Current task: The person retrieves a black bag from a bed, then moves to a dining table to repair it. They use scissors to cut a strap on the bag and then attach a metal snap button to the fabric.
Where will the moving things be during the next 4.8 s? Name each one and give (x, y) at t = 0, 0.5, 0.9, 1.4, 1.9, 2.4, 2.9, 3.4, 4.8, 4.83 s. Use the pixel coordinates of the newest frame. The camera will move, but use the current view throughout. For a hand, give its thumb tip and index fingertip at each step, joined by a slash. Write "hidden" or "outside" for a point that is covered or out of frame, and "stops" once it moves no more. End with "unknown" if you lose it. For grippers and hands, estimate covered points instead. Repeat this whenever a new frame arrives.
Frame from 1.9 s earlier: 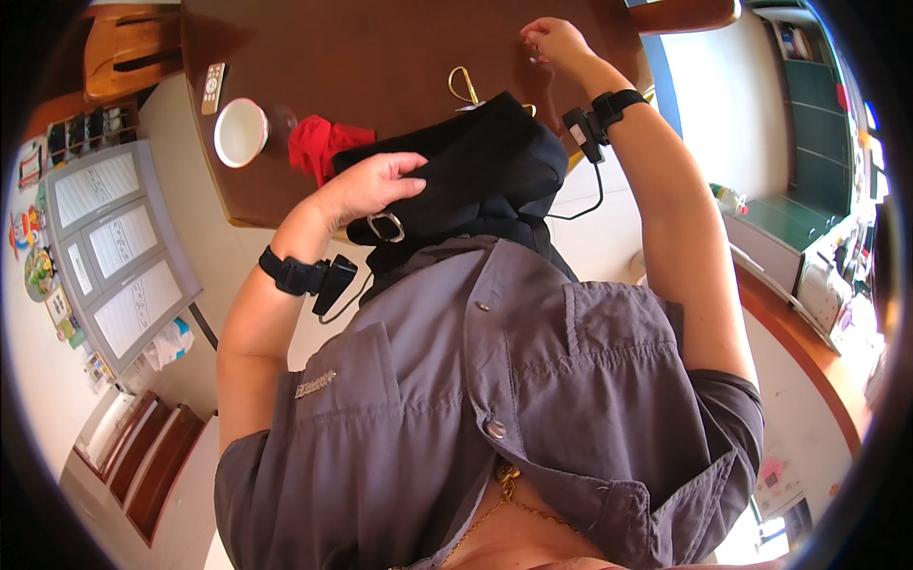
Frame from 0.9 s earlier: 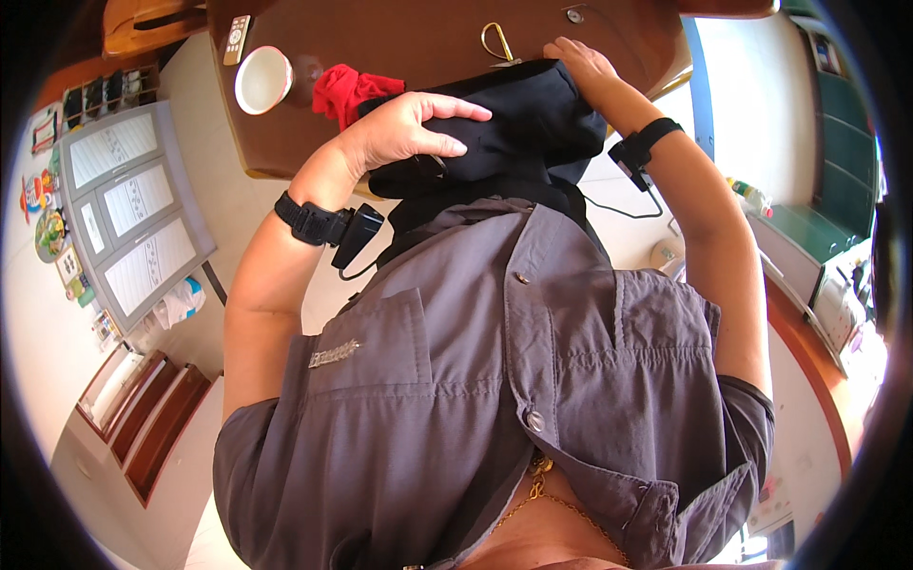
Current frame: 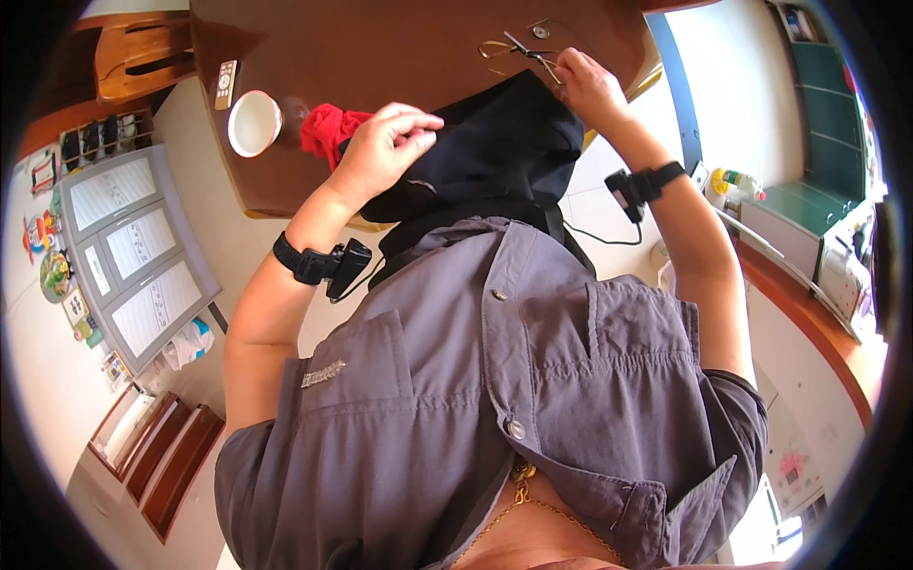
gold-handled scissors: (525, 56) (530, 56) (561, 66) (587, 109) (585, 139) (562, 158) (540, 151) (539, 153) (505, 145) (505, 145)
left hand: (429, 139)/(438, 118) (490, 44)/(494, 49) (524, 44)/(517, 58) (529, 122)/(544, 110) (454, 163)/(455, 162) (461, 118)/(460, 121) (453, 115)/(456, 101) (462, 111)/(459, 113) (462, 122)/(462, 123) (462, 123)/(462, 123)
right hand: (559, 70)/(562, 67) (580, 74)/(556, 84) (594, 74)/(557, 85) (551, 132)/(544, 121) (563, 158)/(562, 155) (550, 169)/(555, 185) (546, 129)/(544, 184) (544, 133)/(539, 183) (510, 122)/(518, 174) (509, 122)/(517, 173)

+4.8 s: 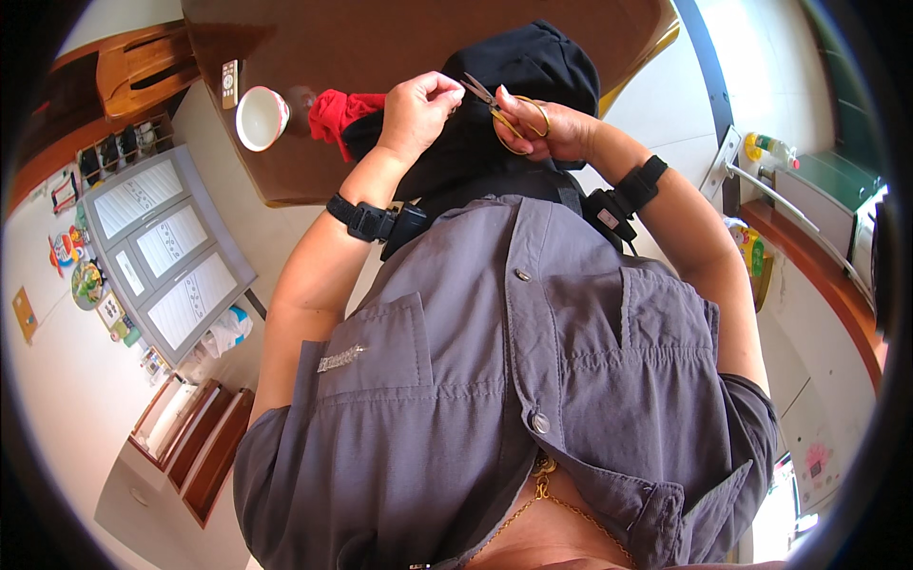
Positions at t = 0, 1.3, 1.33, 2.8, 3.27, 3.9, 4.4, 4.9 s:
black fabric bag with buckle: (482, 117) (469, 112) (469, 112) (504, 113) (509, 110) (514, 117) stops
gold-handled scissors: (501, 111) (586, 101) (587, 101) (597, 34) (564, 76) (567, 75) (588, 106) (580, 102)
left hand: (459, 93)/(459, 93) (342, 205)/(336, 205) (338, 188)/(330, 186) (502, 64)/(498, 72) (512, 73)/(516, 79) (531, 89)/(530, 91) (521, 72)/(530, 76) unknown
right hand: (503, 87)/(520, 140) (602, 86)/(598, 133) (602, 86)/(598, 132) (578, 48)/(584, 52) (542, 89)/(548, 85) (549, 94)/(556, 90) (566, 128)/(597, 115) (566, 127)/(602, 108)

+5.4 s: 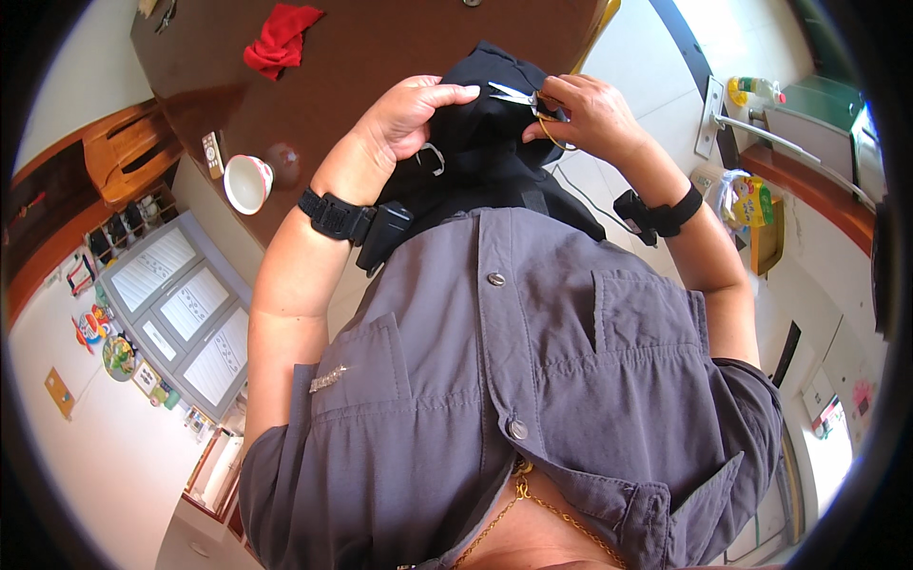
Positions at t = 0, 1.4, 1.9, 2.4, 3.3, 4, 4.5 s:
black fabric bag with buckle: (482, 131) (479, 131) (486, 118) (461, 136) stops
gold-handled scissors: (534, 103) (531, 105) (625, 67) (667, 117) (657, 101) (639, 93) (580, 31)
left hand: (470, 88)/(485, 90) (470, 92)/(482, 96) (447, 79)/(457, 82) (217, 135)/(213, 133) (223, 145)/(213, 136) (219, 142)/(214, 132) (266, 82)/(269, 69)
right hand: (528, 137)/(558, 104) (535, 121)/(562, 103) (614, 58)/(613, 87) (656, 101)/(652, 125) (647, 89)/(643, 114) (620, 72)/(622, 105) (551, 42)/(593, 44)

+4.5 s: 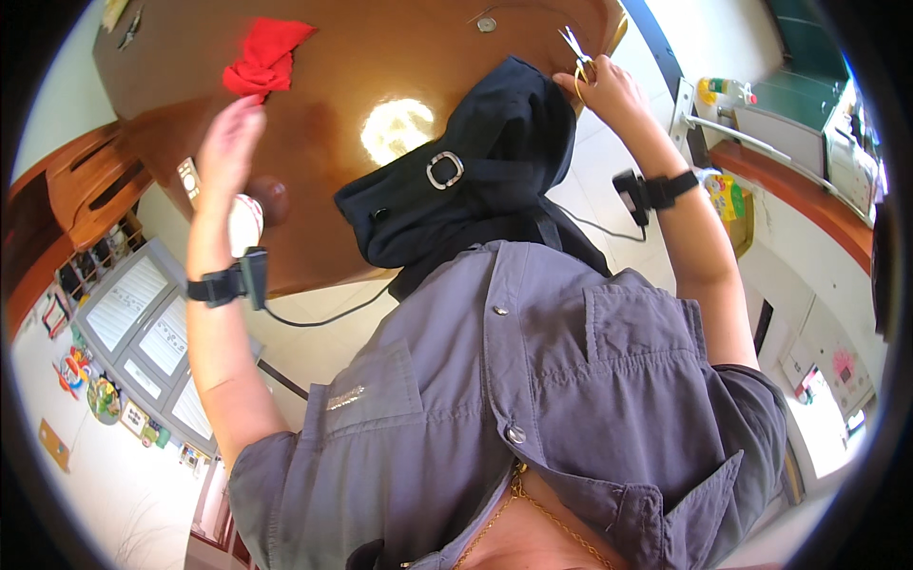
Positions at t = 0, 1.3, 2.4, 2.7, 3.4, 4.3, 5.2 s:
black fabric bag with buckle: (468, 168) (490, 194) (469, 202) (483, 207) (489, 216) (500, 203) (461, 170)
gold-handled scissors: (582, 61) (556, 53) stops
left hand: (254, 117)/(254, 99) (498, 177)/(506, 178) (449, 186)/(467, 187) (464, 205)/(481, 212) (459, 206)/(484, 213) (473, 204)/(502, 202) (470, 118)/(475, 131)
right hand: (557, 74)/(594, 75) (525, 148)/(516, 149) (533, 225)/(519, 206) (509, 188)/(499, 184) (531, 203)/(527, 198) (631, 124)/(622, 128) (508, 226)/(494, 211)

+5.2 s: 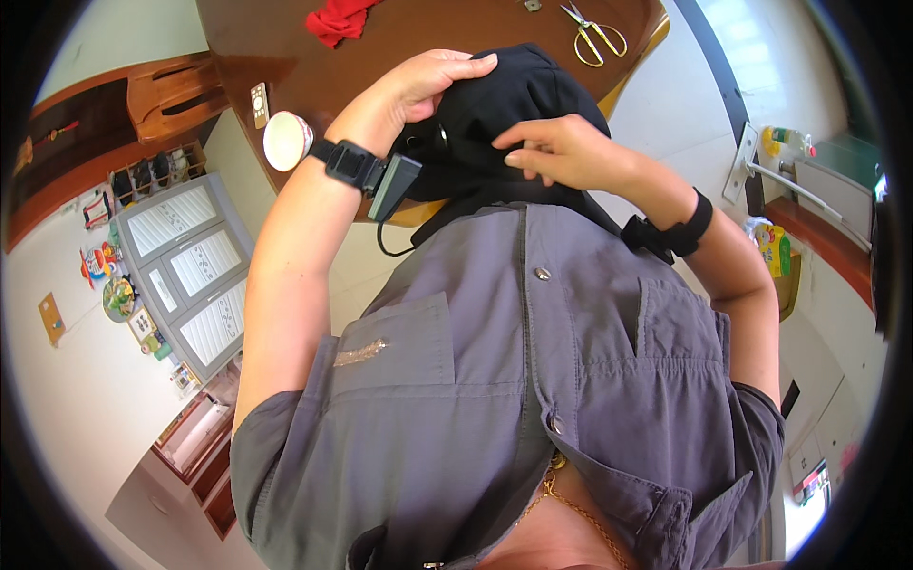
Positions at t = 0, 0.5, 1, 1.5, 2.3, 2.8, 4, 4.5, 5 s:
black fabric bag with buckle: (488, 117) (507, 122) (509, 126) (505, 129) (518, 129) (521, 124) stops
left hand: (492, 59)/(500, 77) (512, 75)/(526, 89) (471, 143)/(476, 135) (466, 149)/(483, 136) (495, 148)/(513, 122) (495, 149)/(521, 116) (509, 131)/(526, 110) (509, 125)/(526, 109) (538, 93)/(530, 96)
right hand: (515, 159)/(507, 149) (534, 151)/(541, 138) (548, 97)/(550, 101) (541, 99)/(546, 107) (550, 106)/(556, 110) (549, 104)/(555, 107) (557, 96)/(558, 108) stops

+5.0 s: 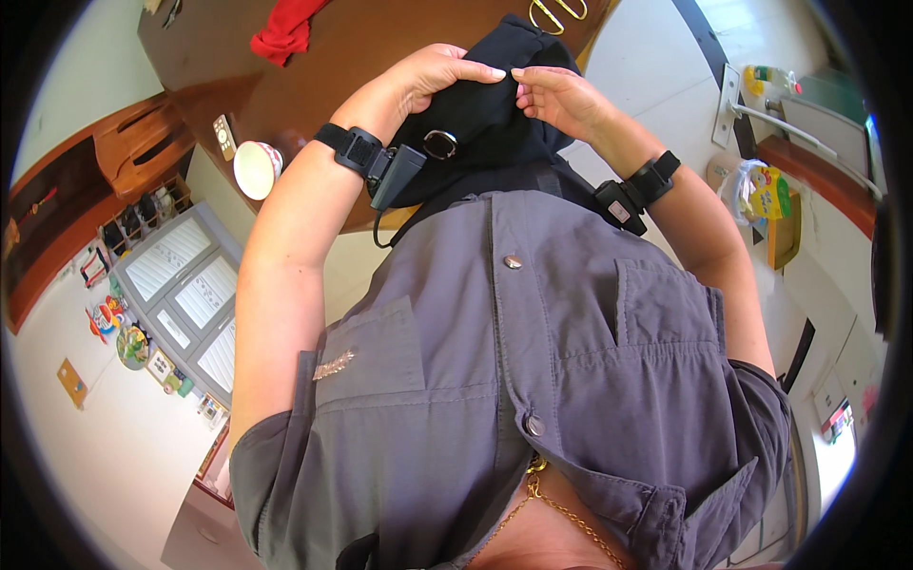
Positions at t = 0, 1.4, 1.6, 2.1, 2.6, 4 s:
black fabric bag with buckle: (488, 111) (490, 113) (489, 112) (491, 109) (491, 112) (475, 92)
left hand: (496, 75)/(490, 79) (495, 84)/(487, 85) (493, 85)/(486, 85) (494, 82)/(490, 82) (501, 83)/(497, 82) (454, 82)/(457, 80)
right hand: (519, 72)/(521, 84) (519, 80)/(511, 86) (518, 82)/(513, 86) (516, 85)/(520, 86) (516, 87)/(519, 89) outside

